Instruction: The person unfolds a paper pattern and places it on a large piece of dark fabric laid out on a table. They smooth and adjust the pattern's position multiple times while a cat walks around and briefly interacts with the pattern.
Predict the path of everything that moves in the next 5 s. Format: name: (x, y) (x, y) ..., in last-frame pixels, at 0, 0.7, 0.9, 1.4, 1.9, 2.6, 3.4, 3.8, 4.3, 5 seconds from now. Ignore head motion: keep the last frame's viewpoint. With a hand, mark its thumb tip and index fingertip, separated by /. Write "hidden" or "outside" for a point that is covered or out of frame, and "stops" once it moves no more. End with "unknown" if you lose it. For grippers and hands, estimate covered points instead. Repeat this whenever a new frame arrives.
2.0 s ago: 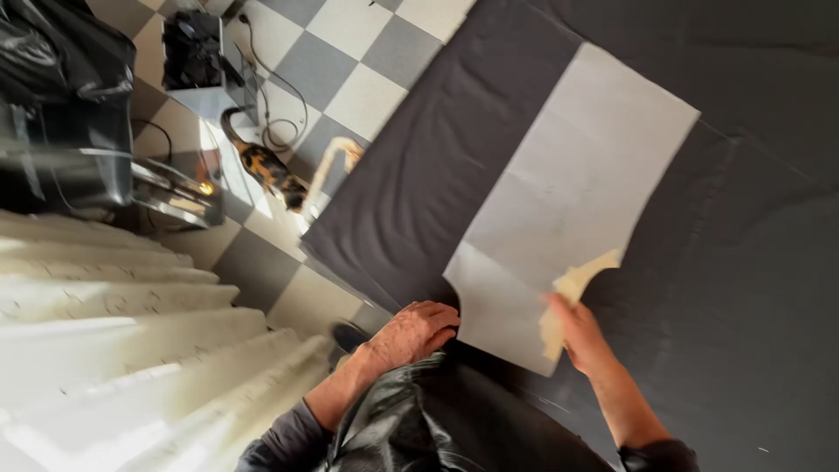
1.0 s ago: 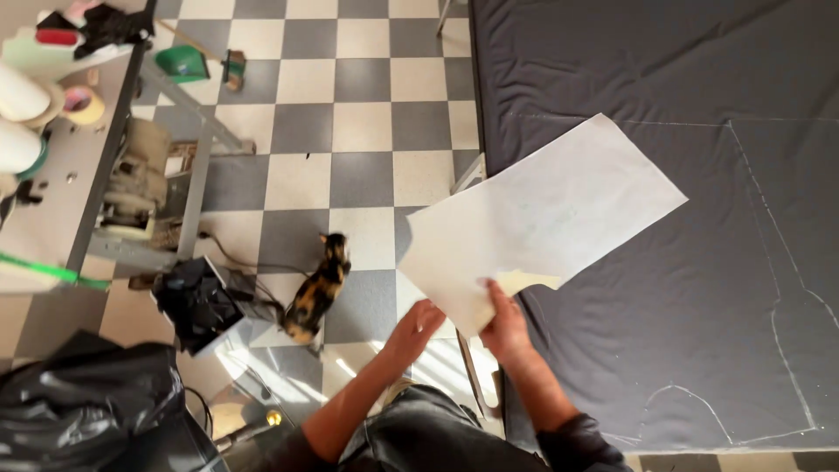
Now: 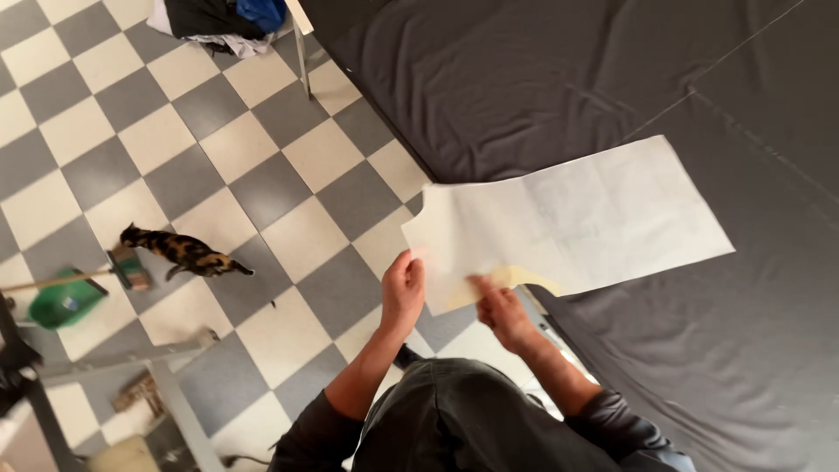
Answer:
large paper pattern with yellow tape: (564, 226) (497, 104) (471, 33) outside outside outside stops
left hand: (415, 264)/(421, 271) (350, 72)/(358, 73) outside outside outside outside outside outside outside outside
right hand: (481, 274)/(468, 290) (495, 145)/(490, 156) (483, 62)/(476, 78) outside outside outside outside outside outside/(342, 3) outside

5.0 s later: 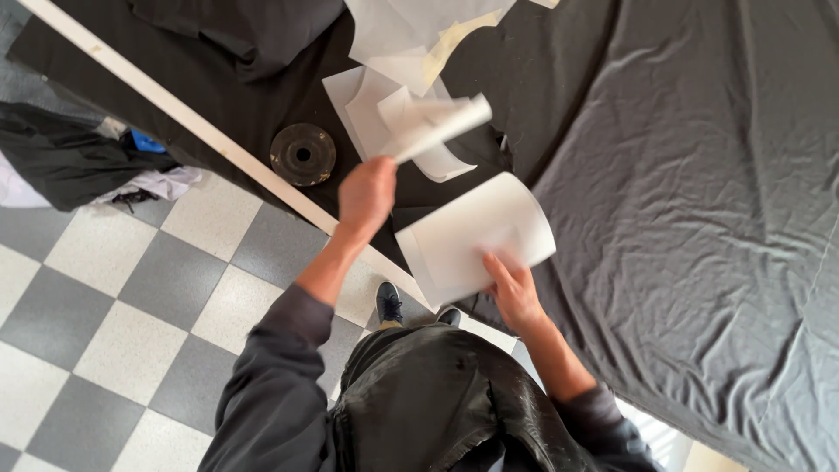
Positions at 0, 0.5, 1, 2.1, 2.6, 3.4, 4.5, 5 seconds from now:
folded paper sleeve pattern: (435, 127) (338, 70) (556, 246) (673, 332) (657, 336) (653, 345) (712, 350) (718, 354)
curled white paper sheet: (475, 236) (423, 163) (392, 146) stops
left hand: (394, 172)/(390, 173) (326, 191)/(327, 184) (522, 279)/(522, 286) (623, 314)/(621, 304) (502, 242)/(493, 228) (503, 242)/(499, 231) (647, 364)/(673, 338) (639, 357)/(660, 329)
right hand: (490, 257)/(486, 254) (443, 186)/(423, 179) (585, 330)/(547, 318) (697, 388)/(695, 393) (690, 389)/(690, 402) (682, 395)/(682, 409) (737, 390)/(727, 406) (760, 395)/(752, 410)

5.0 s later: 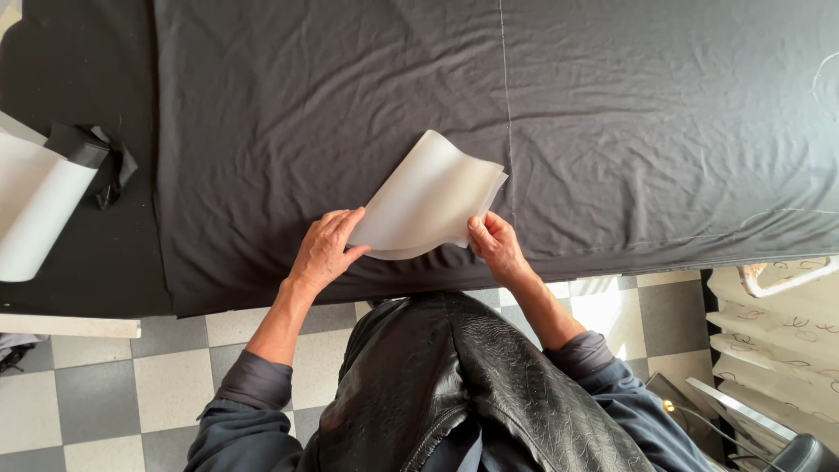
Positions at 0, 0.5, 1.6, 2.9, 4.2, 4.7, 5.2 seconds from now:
folded paper sleeve pattern: (430, 199) (440, 202) (443, 200) (447, 125) (430, 147) (414, 138) (423, 140)
left hand: (367, 248)/(362, 211) (373, 247)/(366, 220) (371, 175)/(374, 173) (340, 141)/(349, 128) (372, 163)/(398, 136) (423, 170)/(444, 144) (459, 181)/(460, 144)
right hand: (470, 216)/(474, 234) (482, 222)/(480, 237) (527, 139)/(511, 147) (529, 107)/(527, 121) (476, 179)/(481, 189) (473, 180)/(480, 192) (481, 210)/(488, 221)

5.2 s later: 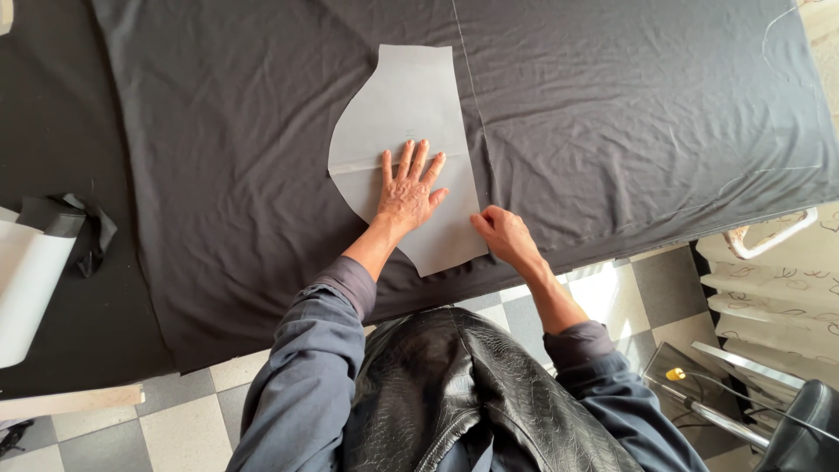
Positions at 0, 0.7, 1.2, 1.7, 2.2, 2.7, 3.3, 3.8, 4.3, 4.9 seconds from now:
folded paper sleeve pattern: (404, 157) (419, 151) (422, 151) stops
left hand: (446, 192)/(441, 155) (462, 186)/(457, 150) stops
right hand: (472, 217)/(480, 226) (491, 231)/(505, 241) (501, 246)/(517, 245) (510, 219)/(517, 194) (499, 217)/(503, 188) (487, 230)/(492, 196) (487, 232)/(493, 196) (497, 249)/(500, 234) (504, 247)/(509, 237) (517, 242)/(512, 232)

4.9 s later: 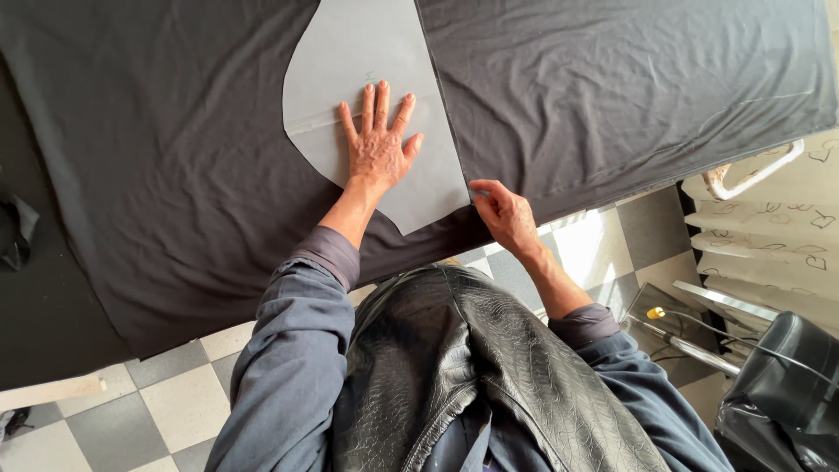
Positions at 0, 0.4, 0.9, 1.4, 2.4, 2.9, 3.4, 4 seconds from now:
left hand: (418, 137)/(410, 95) (421, 138)/(411, 98) (422, 138)/(413, 97) (424, 141)/(414, 100) (431, 144)/(412, 97) (431, 144)/(413, 97) (425, 101)/(411, 65) (433, 35)/outside
right hand: (479, 199)/(474, 188) (464, 209)/(459, 187) (463, 211)/(461, 190) (470, 207)/(471, 182) (465, 195)/(452, 162) (454, 191)/(446, 179) (454, 199)/(438, 183) (447, 181)/(434, 167)

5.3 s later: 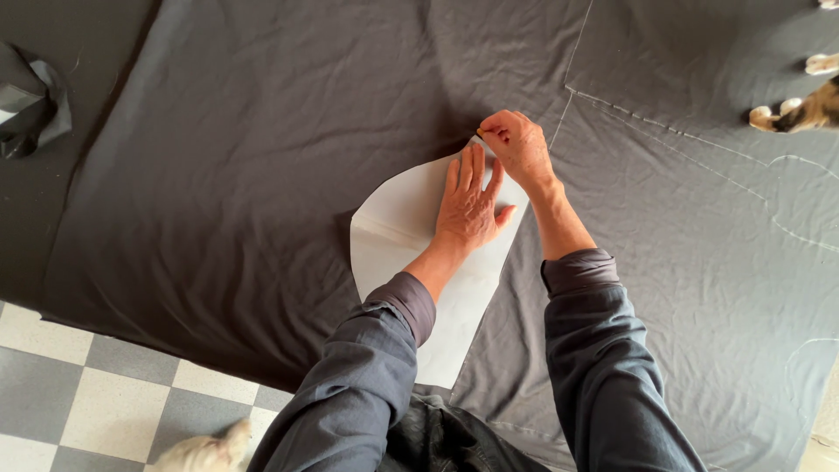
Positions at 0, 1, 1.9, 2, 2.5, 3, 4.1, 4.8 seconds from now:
small piece of tailor's chalk: (480, 132) (490, 142) (501, 150) (504, 153) (521, 165) (532, 167) (530, 172) (543, 174)
left hand: (513, 209)/(498, 162) (513, 205)/(499, 160) (512, 205)/(500, 157) (513, 204)/(500, 158) (515, 204)/(501, 158) (517, 205)/(507, 161) (519, 214)/(525, 178) (518, 214)/(524, 179)
right hand: (486, 136)/(484, 126) (497, 148)/(492, 139) (505, 155)/(503, 147) (511, 158)/(508, 150) (527, 170)/(525, 163) (537, 172)/(535, 162) (539, 173)/(535, 172) (548, 177)/(545, 170)

